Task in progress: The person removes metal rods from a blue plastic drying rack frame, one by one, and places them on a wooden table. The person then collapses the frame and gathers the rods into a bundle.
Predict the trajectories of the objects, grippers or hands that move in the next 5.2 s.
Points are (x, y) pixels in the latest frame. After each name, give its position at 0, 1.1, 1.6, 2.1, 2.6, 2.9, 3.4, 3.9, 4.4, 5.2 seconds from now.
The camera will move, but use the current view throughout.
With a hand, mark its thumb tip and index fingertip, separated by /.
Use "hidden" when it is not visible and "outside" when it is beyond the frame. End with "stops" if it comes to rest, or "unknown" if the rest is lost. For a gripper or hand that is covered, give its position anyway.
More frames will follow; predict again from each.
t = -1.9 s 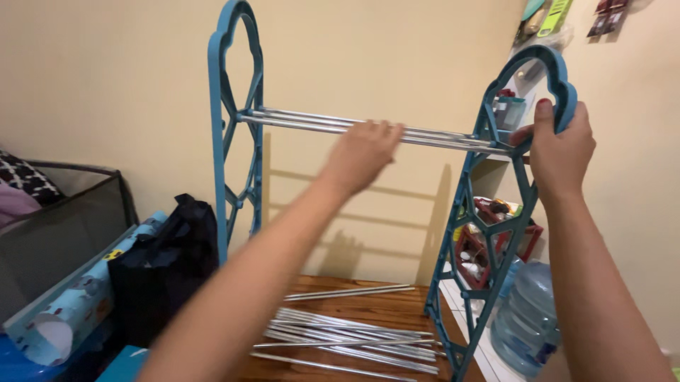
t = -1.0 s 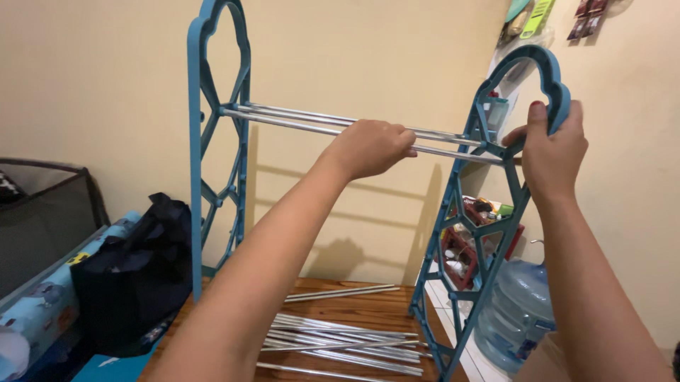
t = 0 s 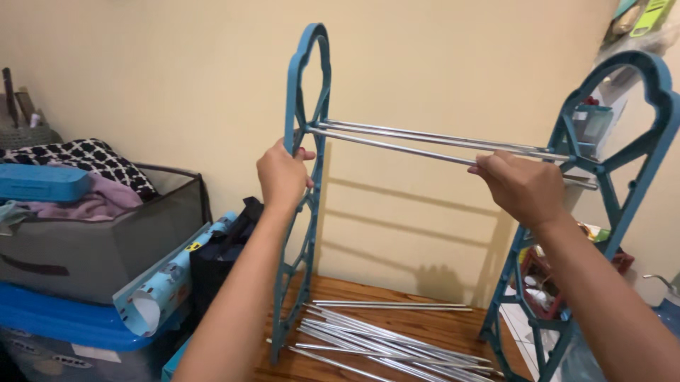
silver metal rod: (452, 159) (445, 162) (442, 168) (418, 203) (384, 319) (390, 338) hidden hidden hidden hidden
left hand: (301, 148)/(302, 139) (295, 153)/(302, 145) (292, 152)/(299, 141) (298, 148)/(302, 140) (299, 149)/(303, 136) (301, 152)/(301, 134) (301, 145)/(302, 128) (301, 125)/(298, 118) stops
right hand: (469, 168)/(483, 165) (404, 153)/(408, 163) (403, 155)/(403, 158) (401, 198)/(394, 188) (374, 316)/(366, 309) (375, 337)/(367, 330) (366, 258)/(365, 245) (340, 133)/(348, 125) (343, 130)/(344, 132) (328, 128)/(332, 124)

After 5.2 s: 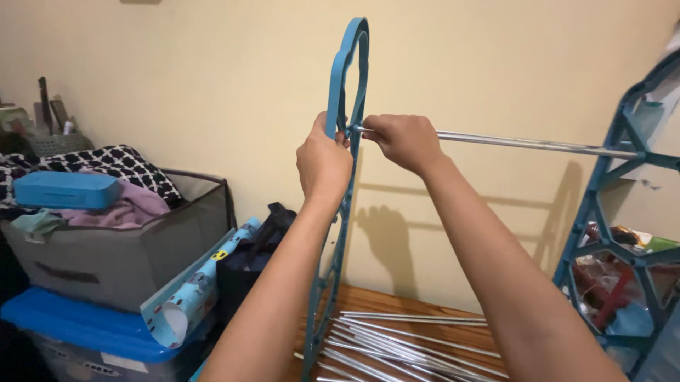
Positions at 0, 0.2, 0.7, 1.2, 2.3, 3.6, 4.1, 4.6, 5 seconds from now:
blue plastic rack side panel: (627, 239) (627, 239) (627, 239) (627, 239) (627, 239) (662, 253) stops
silver metal rod: (494, 142) (498, 142) (498, 142) (493, 144) (509, 161) (479, 150) (465, 227) (463, 333) (444, 354)
left hand: (339, 132)/(339, 122) (342, 133)/(342, 122) (335, 132)/(340, 122) (344, 133)/(346, 117) (440, 165)/(464, 131) (632, 158)/(635, 159) (573, 279)/(575, 276) outside outside
right hand: (364, 134)/(367, 129) (368, 132)/(370, 130) (356, 132)/(362, 130) (362, 139)/(361, 125) (464, 159)/(453, 146) outside outside outside outside

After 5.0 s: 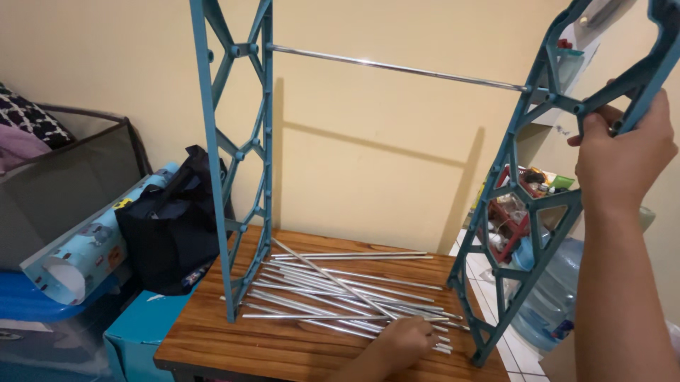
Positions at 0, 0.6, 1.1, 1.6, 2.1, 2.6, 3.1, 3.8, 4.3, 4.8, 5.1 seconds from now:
blue plastic rack side panel: (238, 144) (238, 144) (238, 144) (238, 144) (238, 144) (238, 144) (223, 133) (216, 136) (220, 131) (223, 138) (228, 138)
blue plastic rack side panel: (531, 183) (529, 186) (532, 186) (516, 177) stops
silver metal rod: (340, 282) (351, 280) (352, 265) stops
silver metal rod: (395, 68) (395, 68) (395, 68) (395, 68) (395, 68) (395, 68) (391, 70) (398, 73) (403, 86) (366, 110) (367, 83)
left hand: (428, 345)/(430, 343) (421, 333)/(435, 319) (413, 339)/(424, 316) (413, 352)/(414, 316) (410, 341)/(411, 301) (279, 80)/(277, 59) (214, 8)/(209, 10) (213, 3)/(209, 1) (220, 3)/(221, 5) (231, 45)/outside (283, 84)/(256, 29)
right hand: (597, 119)/(613, 93) (582, 128)/(632, 98) (577, 137)/(619, 115) (571, 154)/(664, 128) (462, 152)/(487, 125) (325, 81)/(327, 43) (312, 67)/(322, 61) (330, 70)/(336, 64) (334, 86)/(334, 89) (307, 128)/(305, 123) (319, 93)/(318, 83)

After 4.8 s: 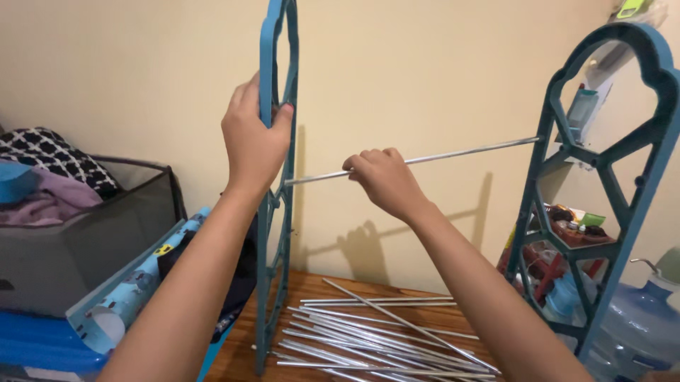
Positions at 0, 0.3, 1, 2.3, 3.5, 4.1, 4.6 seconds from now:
blue plastic rack side panel: (276, 191) (286, 193) (299, 187) (298, 194) (129, 208) (183, 234) (275, 309)
blue plastic rack side panel: (574, 228) (574, 228) (574, 228) (551, 251) (475, 337) (487, 357) (489, 338)
silver metal rod: (414, 160) (422, 140) (435, 139) (383, 183) outside stops
left hand: (287, 104)/(269, 65) (338, 140)/(316, 91) (340, 134)/(331, 119) (296, 157)/(276, 99) (39, 124)/(57, 133) (111, 202)/(117, 212) (201, 303)/(210, 312)
right hand: (351, 176)/(350, 171) (369, 145)/(370, 137) (602, 175)/outside (502, 205)/(509, 196) (413, 331)/(408, 325) (406, 351)/(401, 345) (405, 309)/(393, 275)

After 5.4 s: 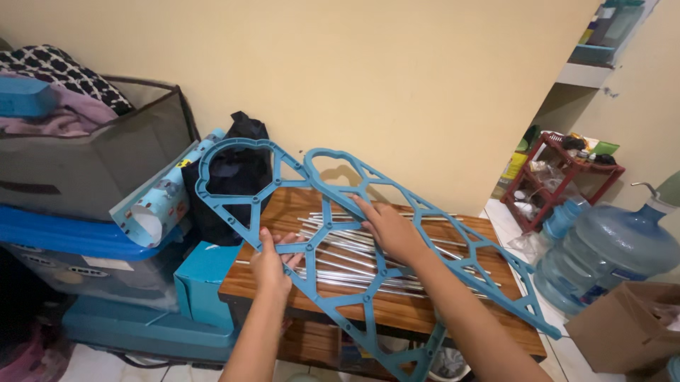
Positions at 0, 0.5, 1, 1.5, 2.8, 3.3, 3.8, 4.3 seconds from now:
blue plastic rack side panel: (319, 236) (320, 237) (323, 234) (327, 236) (459, 149) (458, 147) (455, 152) (460, 150)
blue plastic rack side panel: (425, 228) (424, 222) (427, 232) (423, 234) (498, 209) (491, 207) (493, 202) (500, 201)
silver metal rod: (394, 224) (394, 224) (394, 224) (394, 224) (394, 224) (400, 224) (401, 231) (403, 238)
silver metal rod: (313, 272) (313, 272) (313, 272) (307, 289) (325, 252) stops
bunch of silver metal rods: (367, 255) (367, 255) (367, 255) (367, 255) (374, 251) (378, 250) (377, 259) (382, 259)
left hand: (262, 230)/(278, 238) (263, 228)/(279, 236) (271, 225)/(286, 229) (341, 312)/(327, 278) (401, 246)/(386, 208) (399, 224)/(384, 207) (396, 225)/(387, 222) (395, 308)/(405, 242)
right hand: (363, 225)/(355, 195) (350, 247)/(346, 221) (367, 221)/(349, 213) (366, 221)/(358, 216) (466, 155)/(470, 142) (465, 165)/(467, 152) (461, 164)/(467, 153) (468, 160)/(475, 151)

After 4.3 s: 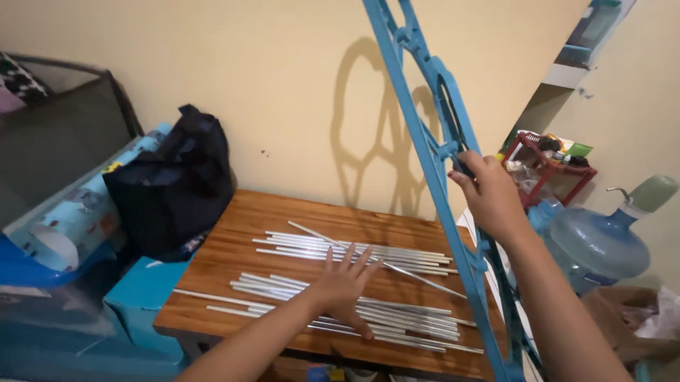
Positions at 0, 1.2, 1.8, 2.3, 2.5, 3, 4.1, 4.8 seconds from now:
blue plastic rack side panel: (441, 162) (429, 179) (422, 181) (412, 181) (401, 194) (346, 249) (338, 249) (335, 230)
blue plastic rack side panel: (486, 223) (480, 241) (476, 240) (468, 239) (464, 236) (471, 242) (361, 222) (346, 217)
silver metal rod: (374, 259) (352, 271) (358, 277) hidden hidden hidden hidden hidden
bunch of silver metal rods: (351, 289) (335, 286) (341, 286) (341, 288) (347, 285) (339, 286) stops
left hand: (365, 343)/(377, 262) (347, 320)/(369, 249) (344, 320)/(366, 249) (350, 320)/(364, 251) (355, 315)/(365, 252) (360, 320)/(353, 262) (354, 251)/(367, 249) (352, 238)/(358, 237)
right hand: (450, 174)/(457, 163) (447, 195)/(452, 180) (441, 194)/(447, 179) (436, 195)/(440, 181) (429, 200)/(433, 187) (382, 235)/(380, 225) (286, 226)/(268, 201) (338, 231)/(333, 223)

